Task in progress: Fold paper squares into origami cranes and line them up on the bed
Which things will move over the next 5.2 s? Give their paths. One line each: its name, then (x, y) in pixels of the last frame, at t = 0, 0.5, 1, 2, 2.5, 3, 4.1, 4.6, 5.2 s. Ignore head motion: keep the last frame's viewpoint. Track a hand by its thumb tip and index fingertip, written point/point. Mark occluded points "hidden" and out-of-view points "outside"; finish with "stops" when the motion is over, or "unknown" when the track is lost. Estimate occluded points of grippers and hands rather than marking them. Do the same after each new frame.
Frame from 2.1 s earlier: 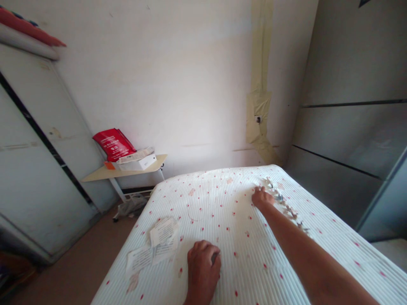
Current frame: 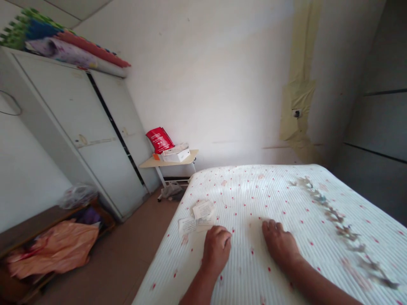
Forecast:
printed paper square: (203, 210) (203, 210) (203, 210) (206, 208) (206, 207) (205, 209) (213, 217) (244, 236) (249, 240)
left hand: (225, 240)/(232, 240) (206, 219)/(203, 209) (203, 217)/(206, 213) (202, 215)/(203, 219) (202, 213)/(201, 214) (201, 213)/(201, 214) (207, 217)/(206, 226) (234, 227)/(233, 240) (239, 236)/(238, 234)
right hand: (273, 232)/(266, 227) (274, 239)/(265, 231) (272, 239)/(265, 232) (272, 239)/(265, 231) (273, 238)/(265, 231) (273, 239)/(265, 232) (272, 238)/(265, 232) (270, 238)/(260, 225) (258, 247)/(257, 250)

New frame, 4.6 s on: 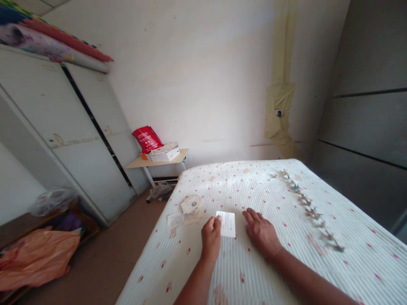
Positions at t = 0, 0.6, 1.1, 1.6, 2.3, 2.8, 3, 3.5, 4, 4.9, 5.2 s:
left hand: (218, 217)/(217, 229) (223, 225)/(223, 224) (227, 243)/(230, 240) (224, 233)/(223, 239) (222, 233)/(222, 234) (221, 234)/(222, 234) (221, 234)/(222, 233) (222, 234)/(222, 233) (221, 235)/(227, 233) (227, 237)/(229, 241) (227, 237)/(228, 241)
right hand: (251, 224)/(243, 214) (239, 232)/(239, 235) (241, 238)/(240, 240) (239, 224)/(241, 232) (237, 221)/(238, 221) (236, 221)/(237, 220) (236, 221)/(237, 220) (236, 221)/(236, 220) (236, 221)/(236, 220) (238, 220)/(238, 220) (235, 228)/(237, 223)

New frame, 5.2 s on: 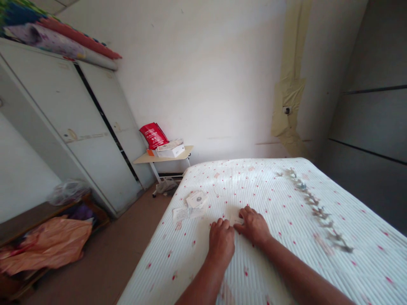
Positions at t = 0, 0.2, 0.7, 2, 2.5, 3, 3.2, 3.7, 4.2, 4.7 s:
left hand: (231, 232)/(232, 236) (231, 229)/(231, 233) (232, 230)/(232, 234) (231, 231)/(232, 234) (231, 231)/(232, 235) (229, 228)/(232, 228) (230, 224)/(229, 225) (230, 224)/(230, 224) (227, 224)/(228, 224) (223, 225)/(228, 224)
right hand: (239, 224)/(241, 219) (239, 223)/(241, 218) (239, 223)/(242, 217) (253, 220)/(246, 219) (254, 219)/(247, 217) (241, 223)/(237, 227) stops

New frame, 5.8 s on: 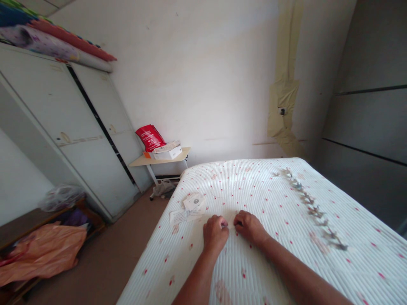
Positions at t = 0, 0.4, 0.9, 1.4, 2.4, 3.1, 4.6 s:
left hand: (222, 228)/(225, 226) (226, 228)/(226, 226) (224, 227)/(226, 227) (222, 228)/(226, 227) (226, 229)/(227, 224) (225, 229)/(227, 225) (231, 234)/(231, 232)
right hand: (240, 225)/(235, 228) (237, 225)/(236, 227) (240, 224)/(237, 226) (249, 224)/(241, 223) (246, 225)/(242, 221) (247, 225)/(243, 225) (244, 227)/(242, 232)

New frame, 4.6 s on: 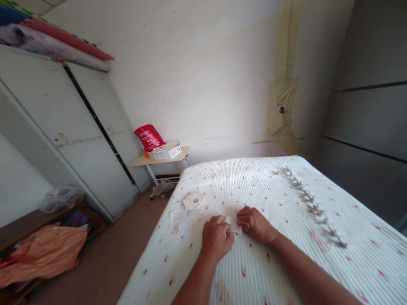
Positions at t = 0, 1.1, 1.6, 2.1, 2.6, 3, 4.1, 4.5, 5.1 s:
left hand: (230, 234)/(231, 231) (224, 227)/(223, 230) (224, 226)/(223, 227) (226, 227)/(224, 227) (225, 225)/(224, 226) (230, 227)/(231, 232) (229, 230)/(232, 234) stops
right hand: (243, 227)/(241, 231) (237, 218)/(238, 219) (236, 218)/(237, 219) (236, 218)/(237, 219) (237, 218)/(237, 219) (237, 218)/(238, 218) (242, 222)/(238, 218) (244, 221)/(239, 217) (250, 218)/(241, 217)

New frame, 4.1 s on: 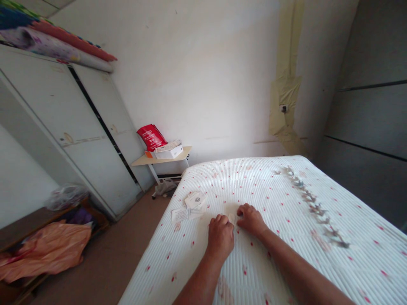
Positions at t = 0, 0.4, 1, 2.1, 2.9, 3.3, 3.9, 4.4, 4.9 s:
left hand: (230, 229)/(233, 232) (230, 229)/(233, 233) (229, 231)/(233, 231) (231, 221)/(230, 222) (223, 225)/(227, 221) (220, 226)/(225, 221) (226, 225)/(227, 223) stops
right hand: (243, 220)/(240, 217) (245, 219)/(240, 216) (251, 217)/(242, 215) (242, 220)/(237, 225) (242, 219)/(238, 225) (241, 220)/(238, 225) (241, 220)/(238, 226) (239, 220)/(238, 224) (236, 221)/(237, 221)

